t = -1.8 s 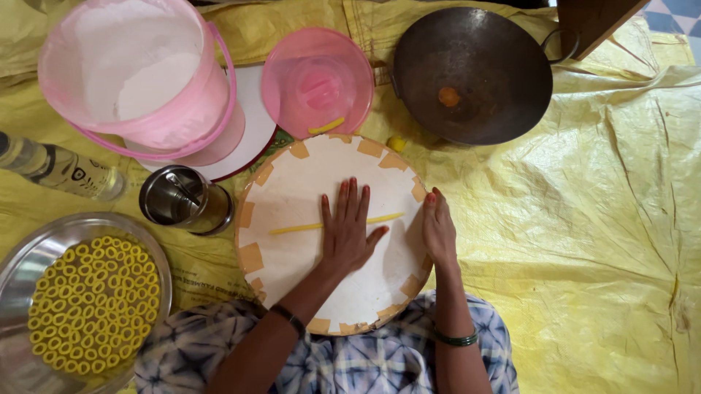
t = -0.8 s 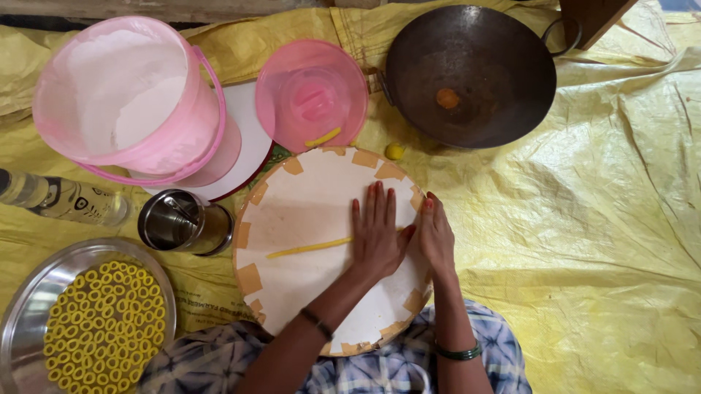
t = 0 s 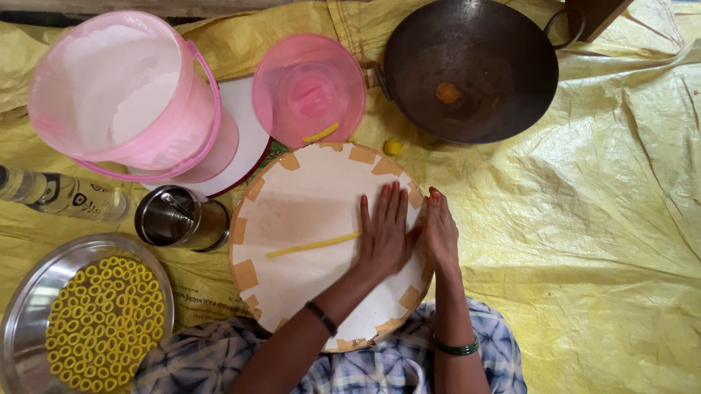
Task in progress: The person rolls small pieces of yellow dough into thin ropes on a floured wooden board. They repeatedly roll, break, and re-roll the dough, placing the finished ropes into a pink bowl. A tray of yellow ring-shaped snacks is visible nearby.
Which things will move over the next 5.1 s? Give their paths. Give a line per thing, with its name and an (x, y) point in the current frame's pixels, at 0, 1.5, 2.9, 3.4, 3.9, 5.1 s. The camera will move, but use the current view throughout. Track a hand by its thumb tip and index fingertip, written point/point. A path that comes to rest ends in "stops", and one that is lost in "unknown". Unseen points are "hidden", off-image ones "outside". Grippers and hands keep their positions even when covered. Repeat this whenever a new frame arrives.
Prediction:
yellow dough rope: (337, 240) (338, 228) (328, 220) (328, 220) (328, 220) (337, 224)
left hand: (418, 229)/(401, 189) (386, 224)/(364, 184) (373, 386)/(386, 356) outside (380, 334)/(397, 316) (358, 230)/(336, 192)

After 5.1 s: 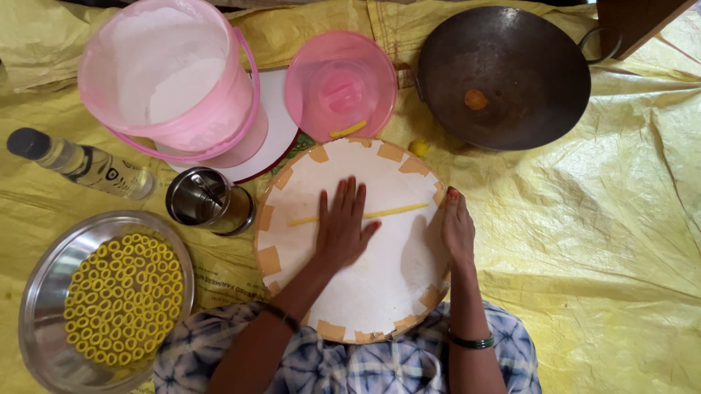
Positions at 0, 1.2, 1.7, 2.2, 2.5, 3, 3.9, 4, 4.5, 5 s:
yellow dough rope: (358, 216) (355, 229) (355, 205) (360, 227) (358, 201) (359, 239) (366, 232) (366, 221) (361, 212) (367, 209)
left hand: (379, 223)/(360, 184) (398, 231)/(373, 191) (398, 181)/(378, 145) (419, 222)/(399, 185) (413, 164)/(389, 130) (436, 241)/(424, 201) (441, 235)/(437, 194) (441, 217)/(434, 176) (344, 250)/(315, 215) (309, 244)/(291, 220)
right hand: (454, 191)/(453, 191) (453, 189)/(450, 190) (453, 192)/(452, 190) (455, 191)/(453, 191) (456, 192)/(452, 191) (456, 193)/(451, 190) (459, 189)/(456, 186) (460, 187)/(459, 187) (448, 186)/(451, 176) (447, 210)/(448, 194)

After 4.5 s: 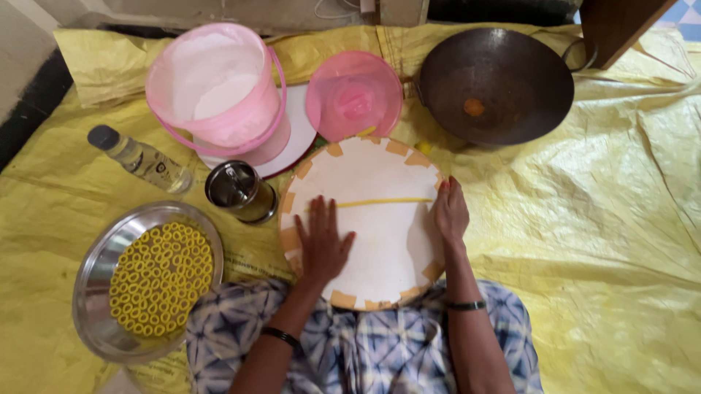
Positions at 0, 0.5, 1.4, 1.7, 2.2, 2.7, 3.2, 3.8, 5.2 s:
yellow dough rope: (370, 201) (376, 202) (375, 210) (383, 212) (370, 205) (364, 193) (360, 212) (359, 218) (367, 197)
left hand: (354, 233)/(330, 200) (325, 229)/(311, 208) (319, 214)/(321, 208) (307, 198)/(309, 192) (290, 189)/(303, 190) (285, 189)/(304, 191) (283, 187)/(307, 184) (288, 188)/(314, 184) (292, 187)/(314, 177)
right hand: (446, 183)/(452, 178) (447, 205)/(448, 191) (439, 207)/(437, 199) (441, 202)/(440, 194) (334, 198)/(339, 173) (310, 165)/(318, 141) (306, 201)/(310, 175) (305, 220)/(302, 192) (328, 169)/(335, 144)

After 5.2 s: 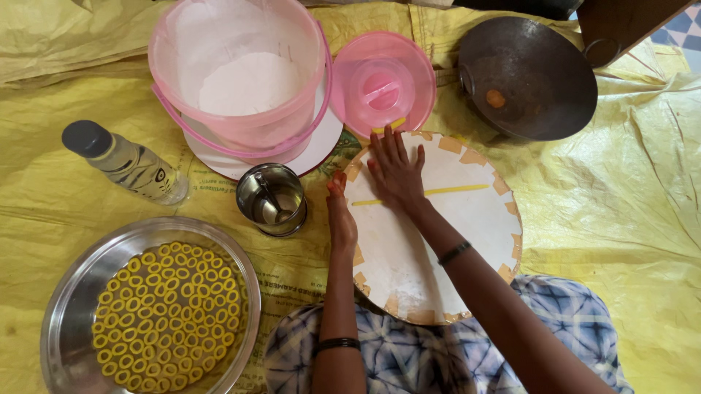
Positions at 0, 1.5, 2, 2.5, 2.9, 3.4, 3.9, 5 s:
yellow dough rope: (421, 194) (418, 199) (431, 233) (427, 203) (437, 226) (427, 201) (429, 211) (446, 204)
left hand: (329, 186)/(338, 171) (332, 184)/(338, 171) (336, 182)/(340, 170) (344, 185)/(346, 171) (344, 183)/(347, 170) (344, 186)/(346, 172) (343, 185)/(347, 171) (429, 203)/(432, 191)
right hand: (371, 163)/(375, 133) (401, 157)/(406, 129) (418, 223)/(415, 192) (423, 164)/(425, 136) (443, 211)/(437, 180) (442, 164)/(441, 138) (450, 177)/(447, 151) (447, 214)/(445, 201)

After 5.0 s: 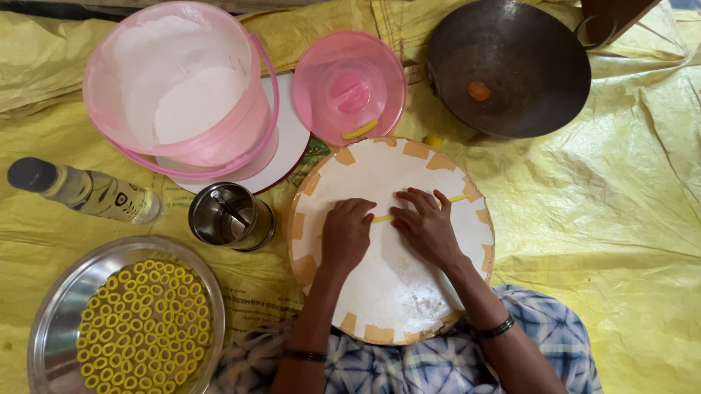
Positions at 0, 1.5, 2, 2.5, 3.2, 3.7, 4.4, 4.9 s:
yellow dough rope: (392, 217) (385, 217) (351, 224) (351, 225) (351, 225) (351, 225) (352, 226) (381, 226)
short yellow dough rope piece: hidden hidden (364, 179) (333, 141) (340, 141) (316, 155) (294, 181) (294, 181)
left hand: (372, 217)/(374, 205) (387, 221)/(383, 217) (392, 227)/(387, 219) (335, 198)/(329, 190) (319, 191)/(312, 183) (316, 190)/(310, 182) (310, 188)/(304, 180) (315, 199)/(309, 187)
right hand: (395, 226)/(393, 213) (394, 222)/(393, 213) (422, 175)/(423, 167) (395, 131)/(393, 130) (422, 120)/(419, 115) (405, 128)/(397, 123) (386, 219)/(388, 205) (412, 219)/(412, 213)

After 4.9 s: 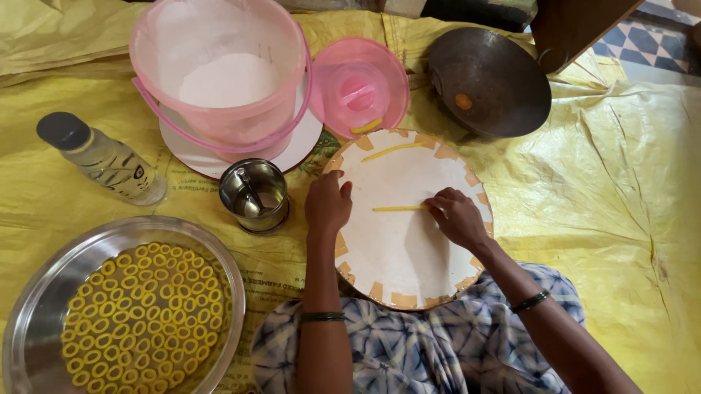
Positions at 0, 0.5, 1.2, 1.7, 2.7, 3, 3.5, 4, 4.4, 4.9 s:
yellow dough rope: (407, 208) (401, 207) (395, 203) (400, 217) (402, 197) (412, 224) (405, 200) (415, 217) (414, 207) (416, 203)
right hand: (428, 206)/(426, 201) (357, 181)/(357, 148) (353, 172)/(355, 140) (350, 204)/(344, 175) (373, 163)/(376, 135) (385, 222)/(381, 192) (386, 162)/(388, 136) (410, 202)/(408, 174) (409, 179)/(411, 151) (411, 171)/(414, 146)

